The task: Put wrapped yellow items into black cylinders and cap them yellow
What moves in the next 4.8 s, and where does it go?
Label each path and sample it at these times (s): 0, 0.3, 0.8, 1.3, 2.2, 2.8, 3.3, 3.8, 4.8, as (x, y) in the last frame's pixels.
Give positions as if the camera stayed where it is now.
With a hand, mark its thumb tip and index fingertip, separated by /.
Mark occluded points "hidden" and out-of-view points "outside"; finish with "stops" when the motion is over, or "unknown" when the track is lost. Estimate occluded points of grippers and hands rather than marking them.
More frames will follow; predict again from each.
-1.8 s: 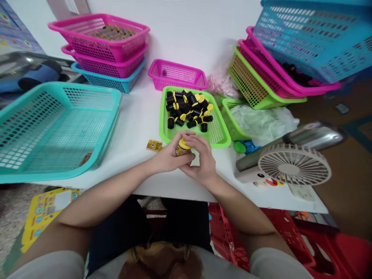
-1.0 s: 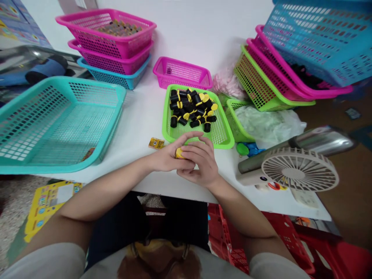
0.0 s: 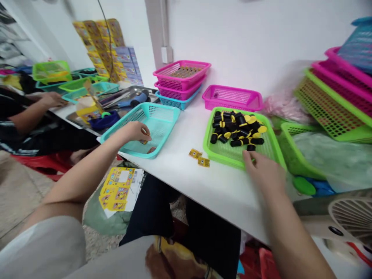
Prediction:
green plastic basket of black cylinders: (241, 138) (241, 138) (241, 138) (242, 139) (219, 139) (223, 137) (214, 134) (223, 130) (223, 130)
yellow-capped cylinder in printed sleeve: (144, 136) (144, 147) stops
yellow printed wrapper sleeve: (203, 162) (203, 162) (203, 162) (203, 162) (203, 162) (203, 162) (203, 162) (203, 162) (223, 161)
left hand: (150, 141)/(147, 137) (153, 154)/(148, 150) (166, 136)/(169, 134) (201, 175)/(203, 162) (183, 177)/(186, 165) (183, 177)/(186, 165) (183, 178)/(187, 166) (184, 178)/(187, 166) (223, 167)/(218, 165)
right hand: (242, 154)/(243, 160) (233, 156)/(236, 165) (220, 160)/(217, 154) (241, 154)/(235, 164) (216, 158)/(213, 153) (244, 151)/(257, 142) (231, 148)/(241, 140) (241, 120)/(246, 119) (260, 139)/(255, 134)

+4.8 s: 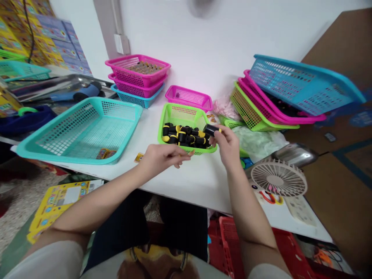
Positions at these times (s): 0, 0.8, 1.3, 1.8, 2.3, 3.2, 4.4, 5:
black cylinder with yellow cap: (212, 130) (202, 156) (200, 154) (198, 152) (196, 155) (189, 158) (184, 156) (93, 140)
yellow printed wrapper sleeve: (189, 154) (188, 157) (189, 157) (187, 152) (189, 156) (190, 164) hidden (93, 142)
left hand: (190, 159)/(185, 159) (187, 153)/(181, 168) (187, 153)/(179, 167) (196, 163)/(191, 153) (195, 165)/(193, 159) (196, 166)/(190, 139) (194, 162)/(191, 141) (102, 145)/(101, 141)
right hand: (213, 132)/(210, 129) (210, 161)/(203, 153) (202, 156)/(198, 152) (200, 155)/(197, 151) (192, 159)/(194, 155) (187, 170)/(184, 155) (183, 165)/(182, 156) (189, 160)/(188, 155)

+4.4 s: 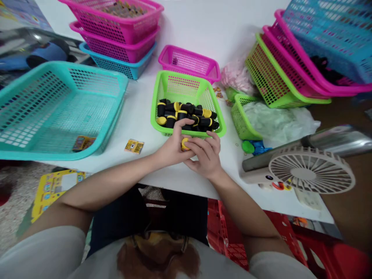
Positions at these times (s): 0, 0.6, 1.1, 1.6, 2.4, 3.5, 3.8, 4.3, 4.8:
black cylinder with yellow cap: (185, 145) (53, 128) (72, 144) (68, 145) stops
black cylinder with yellow cap: hidden hidden hidden hidden (210, 124) (214, 122) (208, 126) (201, 129) (198, 133)
yellow printed wrapper sleeve: hidden (54, 130) (73, 145) (68, 145) stops
yellow printed wrapper sleeve: (134, 146) (134, 146) (134, 146) (134, 146) (135, 146) (192, 127) (190, 128) (192, 130) (190, 135)
left hand: (198, 151)/(195, 124) (73, 133)/(71, 128) (78, 144)/(86, 146) (131, 165)/(141, 162) (119, 157)/(139, 141) (189, 127)/(195, 109) (186, 123)/(195, 105) (193, 134)/(198, 112) (201, 144)/(200, 107)
right hand: (183, 154)/(183, 143) (191, 148)/(190, 142) (199, 136)/(194, 136) unknown

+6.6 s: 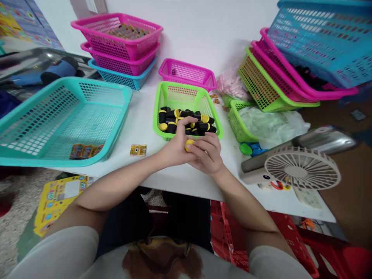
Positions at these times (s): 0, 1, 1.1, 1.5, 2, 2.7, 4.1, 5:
large teal plastic basket: (65, 121) (65, 121) (65, 121) (65, 121) (82, 123) (96, 106) (87, 104) (87, 104)
black cylinder with yellow cap: (189, 146) (108, 150) (105, 151) (67, 153) (85, 129) stops
black cylinder with yellow cap: hidden hidden hidden hidden hidden hidden (199, 126) (207, 135)
yellow printed wrapper sleeve: hidden hidden hidden (67, 153) (85, 129) stops
yellow printed wrapper sleeve: (138, 150) (138, 150) (138, 150) (138, 150) (138, 150) (138, 150) (161, 160) (189, 146)
right hand: (184, 154)/(183, 148) (197, 136)/(198, 125) (197, 136)/(198, 125) (196, 136)/(197, 126) (197, 135)/(200, 123) (197, 135)/(196, 126) (196, 132)/(206, 121) (215, 134)/(218, 140)

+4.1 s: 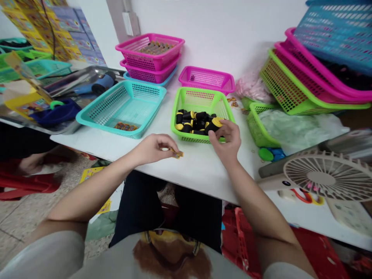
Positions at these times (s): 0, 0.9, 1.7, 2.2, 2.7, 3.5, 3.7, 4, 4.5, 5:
black cylinder with yellow cap: (213, 126) (220, 132) (210, 140) (209, 139) (204, 140) (196, 152) (199, 145) (198, 145) (194, 149) (196, 148)
yellow printed wrapper sleeve: (177, 153) (203, 143) (200, 143) (201, 141) (201, 144) (193, 160) hidden hidden hidden hidden
left hand: (178, 155)/(177, 153) (201, 137)/(194, 156) (209, 149)/(210, 145) (210, 148)/(211, 145) (210, 152)/(209, 120) (204, 158)/(214, 151) (208, 157)/(206, 138) (209, 155)/(206, 137) (205, 160)/(207, 138) (209, 156)/(204, 137)
right hand: (210, 132)/(220, 122) (228, 133)/(232, 140) (209, 148)/(215, 143) (212, 145)/(214, 138) (200, 152)/(206, 133) (191, 167)/(195, 146) (194, 156)/(198, 143) (194, 156)/(198, 143) (192, 160)/(191, 152) (194, 156)/(191, 151)

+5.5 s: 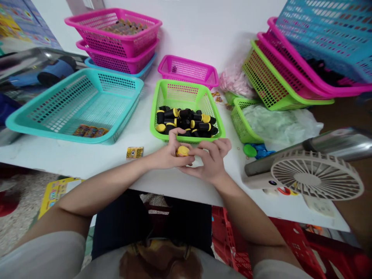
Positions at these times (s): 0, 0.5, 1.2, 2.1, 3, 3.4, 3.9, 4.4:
black cylinder with yellow cap: (183, 152) (184, 163) (106, 133) (71, 130) stops
black cylinder with yellow cap: hidden hidden hidden (178, 124) (196, 142) (209, 134) (213, 137) (207, 144)
yellow printed wrapper sleeve: hidden hidden (99, 135) (71, 130) stops
yellow printed wrapper sleeve: (135, 152) (135, 152) (135, 152) (135, 152) (136, 153) (190, 144) (197, 149) (195, 150)
left hand: (194, 162)/(187, 141) (192, 175)/(191, 150) (122, 143)/(112, 134) (102, 118)/(100, 115) (133, 161)/(143, 156) (190, 144)/(189, 145) (195, 152)/(197, 124) (195, 152)/(199, 124)
right hand: (182, 163)/(189, 153) (187, 156)/(185, 156) (198, 144)/(197, 138) (171, 127)/(171, 121) (199, 146)/(202, 135) (213, 136)/(215, 127) (221, 136)/(216, 132) (215, 141)/(212, 139)

